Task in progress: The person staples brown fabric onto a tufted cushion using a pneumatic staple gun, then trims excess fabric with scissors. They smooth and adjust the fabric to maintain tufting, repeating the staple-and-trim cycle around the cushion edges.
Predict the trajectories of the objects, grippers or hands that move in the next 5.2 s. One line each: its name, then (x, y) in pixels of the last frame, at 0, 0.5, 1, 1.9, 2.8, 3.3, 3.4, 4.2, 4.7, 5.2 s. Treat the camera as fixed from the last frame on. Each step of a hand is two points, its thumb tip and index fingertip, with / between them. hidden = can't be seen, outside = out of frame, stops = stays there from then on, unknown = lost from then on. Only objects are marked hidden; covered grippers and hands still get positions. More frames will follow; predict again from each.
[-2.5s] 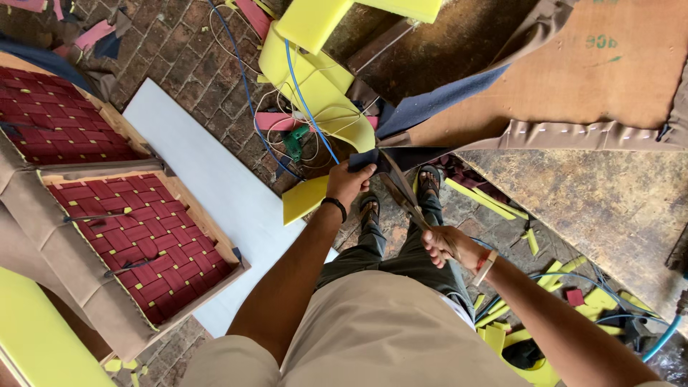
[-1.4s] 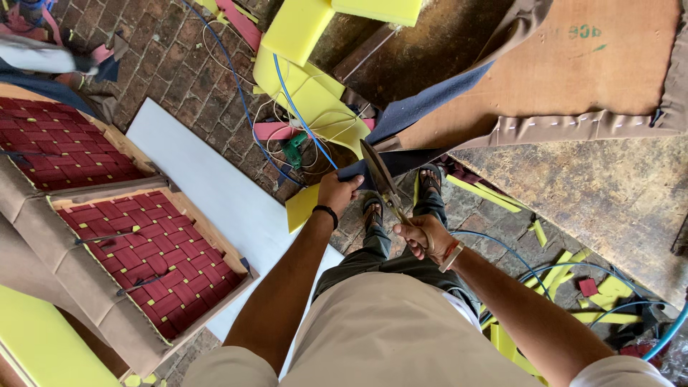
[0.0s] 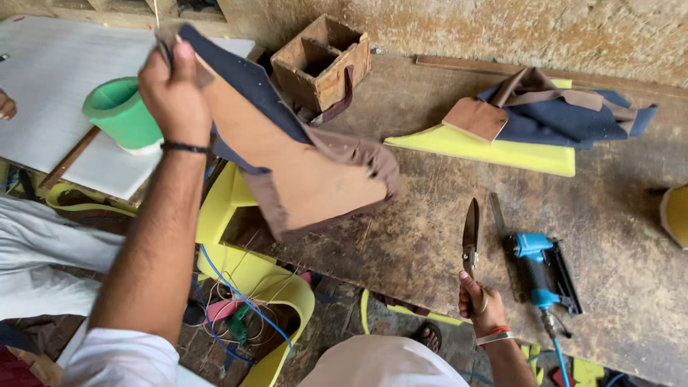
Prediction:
triangular wooden panel covered in brown fabric: (296, 161) (320, 222) (319, 264) (318, 267) (317, 274) (312, 274) (312, 274) (313, 270) (311, 272) (314, 266)
large metal scissors: (470, 253) (483, 254) stops
blue pneumatic staple gun: (540, 269) (540, 269) (540, 269) (540, 269) (546, 286) (487, 290) (487, 291) (473, 279) (470, 278) (463, 272)
left hand: (183, 38)/(188, 47) (451, 168)/(443, 177) (448, 270)/(447, 267) (448, 289)/(442, 281) (436, 310)/(436, 311) (437, 313)/(434, 314) (436, 312)/(437, 314) (425, 297)/(434, 284) (409, 282)/(415, 284) (411, 293)/(418, 290)
right hand: (461, 271)/(464, 291) (461, 275)/(463, 289) (471, 295)/(480, 286) (452, 290)/(450, 292) (517, 329)/(556, 306) (463, 333)/(469, 341) (464, 331)/(469, 339) (453, 321)/(456, 334) (454, 323)/(456, 332) (450, 312)/(452, 323)

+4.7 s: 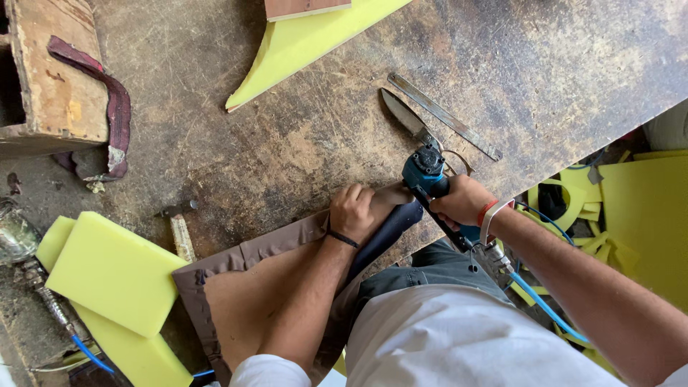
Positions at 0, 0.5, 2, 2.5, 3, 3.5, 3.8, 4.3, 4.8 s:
triangular wooden panel covered in brown fabric: (277, 279) (272, 284) (273, 293) (288, 285) (293, 279) (290, 282) (290, 291) (289, 306) (294, 307)
large metal scissors: (421, 131) (421, 131) (421, 131) (421, 131) (408, 113) (458, 132) (436, 134) (414, 137) (402, 147)
blue pneumatic staple gun: (439, 191) (431, 192) (356, 205) (501, 92) (538, 119) stops
left hand: (364, 196)/(370, 192) (376, 211)/(380, 204) (369, 220)/(377, 210) (397, 202)/(376, 179) (376, 169)/(378, 166) (368, 166)/(371, 161) (369, 162)/(372, 162) (374, 158)/(376, 158) (369, 152)/(376, 152)
right hand: (434, 208)/(441, 214) (424, 203)/(432, 211) (374, 204)/(378, 192) (480, 116)/(480, 70) (418, 142)/(417, 115) (472, 142)/(483, 131) (454, 138)/(454, 109) (449, 126)/(452, 115) (422, 141)/(419, 127)

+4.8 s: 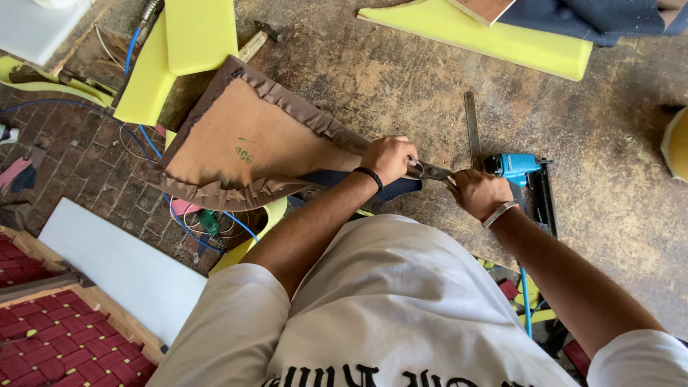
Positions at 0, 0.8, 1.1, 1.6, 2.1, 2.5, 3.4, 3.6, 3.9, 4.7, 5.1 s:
triangular wooden panel covered in brown fabric: (267, 142) (255, 144) (270, 138) (270, 138) (284, 166) (290, 168) (287, 171) (286, 171) (290, 171) (291, 169) (286, 165)
large metal scissors: (430, 172) (345, 154) (389, 139) (446, 124) (442, 159) stops
small curled brown and navy fabric scrap: hidden (406, 147) (387, 131) (343, 115) (300, 98) stops
left hand: (407, 156)/(411, 161) (396, 142)/(405, 143) (385, 121)/(387, 122) (279, 75)/(232, 49) (408, 223)/(407, 217) (404, 233)/(399, 227) (401, 245)/(395, 234) (400, 244)/(397, 234) (400, 237)/(404, 234) (384, 243)/(403, 237) (395, 240)/(399, 241)
right hand: (446, 188)/(455, 181) (394, 157)/(403, 142) (394, 152)/(409, 145) (445, 154)/(455, 144) (422, 232)/(407, 232) (404, 239)/(392, 239) (385, 247)/(375, 249) (390, 250)/(377, 250) (399, 241)/(390, 237) (394, 245)/(389, 251) (399, 246)/(393, 252)

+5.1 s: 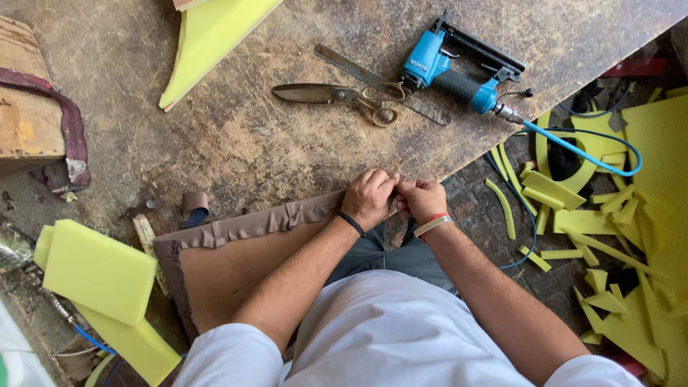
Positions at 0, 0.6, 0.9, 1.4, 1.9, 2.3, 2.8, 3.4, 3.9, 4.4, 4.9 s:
triangular wooden panel covered in brown fabric: (256, 260) (254, 260) (252, 260) (253, 258) (250, 258) (251, 257) (253, 257) (252, 252) (229, 245) (236, 242) (246, 242)
blue pneumatic staple gun: (462, 69) (462, 69) (462, 69) (465, 100) (427, 205) (422, 204) (445, 185) (457, 109) stops
left hand: (391, 183)/(394, 178) (390, 185)/(392, 184) (388, 179)/(391, 179) (386, 174)/(389, 175) (386, 173)/(389, 171) (386, 171)/(388, 171) (379, 174)/(375, 162) (340, 183)/(334, 189) (323, 152)/(306, 166) (338, 167)/(322, 173) (341, 156)/(334, 167)
right hand: (399, 180)/(401, 190) (399, 181)/(401, 188) (448, 128)/(456, 105) (455, 126)/(472, 91) (423, 226)/(430, 220) (418, 228)/(423, 220) (432, 200)/(440, 186) (420, 133)/(427, 114) (353, 136)/(301, 154) (388, 144)/(330, 155) (393, 160)/(343, 168)

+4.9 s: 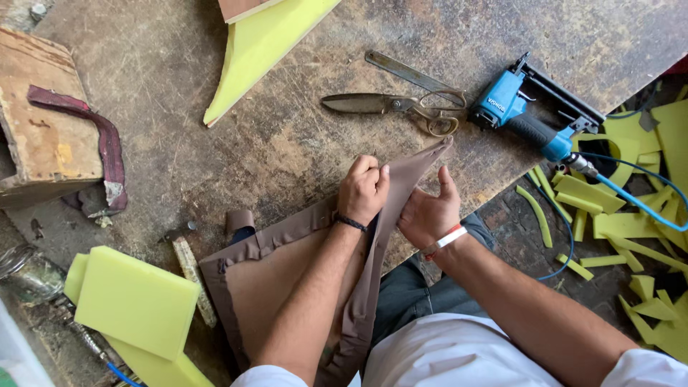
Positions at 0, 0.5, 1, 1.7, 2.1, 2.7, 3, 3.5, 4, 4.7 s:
triangular wooden panel covered in brown fabric: (301, 263) (325, 265) (314, 259) (312, 258) (314, 257) (307, 239) (299, 236) (302, 245) (295, 247) (293, 240)
large metal scissors: (396, 105) (396, 105) (396, 105) (396, 105) (396, 105) (396, 105) (396, 105) (396, 105) (417, 90) (510, 133)
blue pneumatic staple gun: (533, 112) (526, 108) (529, 213) (469, 242) (452, 261) (529, 123) (499, 100) (508, 44) stops
left hand: (387, 167)/(378, 178) (437, 187)/(422, 199) (437, 184)/(420, 198) (439, 182)/(423, 194) (438, 180)/(422, 192) (377, 239)/(365, 234) (366, 238)/(355, 239) (423, 193)/(420, 180) (422, 180)/(422, 174) (424, 157)/(424, 158)
right hand: (445, 168)/(386, 180) (500, 149)/(541, 93) (513, 237)/(514, 231) (465, 263)/(474, 255) (452, 279)/(464, 269) (507, 143)/(523, 135) (487, 126)/(501, 111) (453, 86)/(443, 68) (432, 120)/(437, 114) (528, 136)/(531, 102)

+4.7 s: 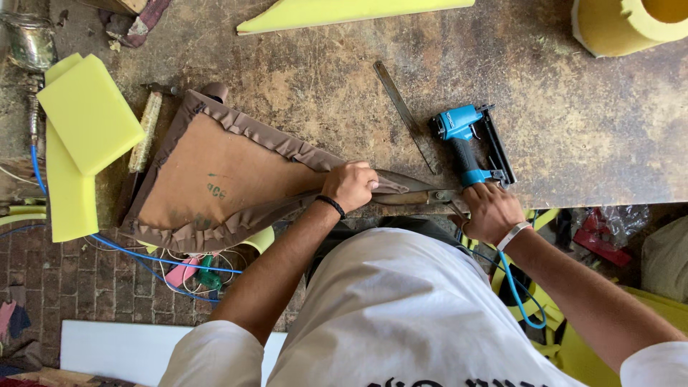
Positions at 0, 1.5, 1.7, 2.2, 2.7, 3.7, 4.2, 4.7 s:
triangular wooden panel covered in brown fabric: (242, 174) (242, 169) (244, 167) (236, 163) (209, 170) (251, 172) stops
large metal scissors: (432, 197) (380, 178) (372, 170) (345, 172) (288, 184) (274, 195) (264, 206) (256, 210)
long brown fabric strip: hidden hidden hidden (278, 189) (267, 151) (258, 146) (245, 132) (209, 64)
left hand: (374, 181)/(373, 182) (375, 158)/(376, 159) (368, 149)/(370, 148) (357, 132)/(357, 130) (270, 99)/(271, 96) (262, 83)/(263, 80) (242, 50)/(244, 43) (187, 45)/(187, 39)
right hand: (452, 218)/(469, 196) (408, 184)/(414, 166) (399, 178)/(405, 163) (359, 179)/(352, 158) (324, 179)/(326, 156) (315, 192)/(320, 173) (305, 195)/(310, 185) (296, 210)/(299, 197)

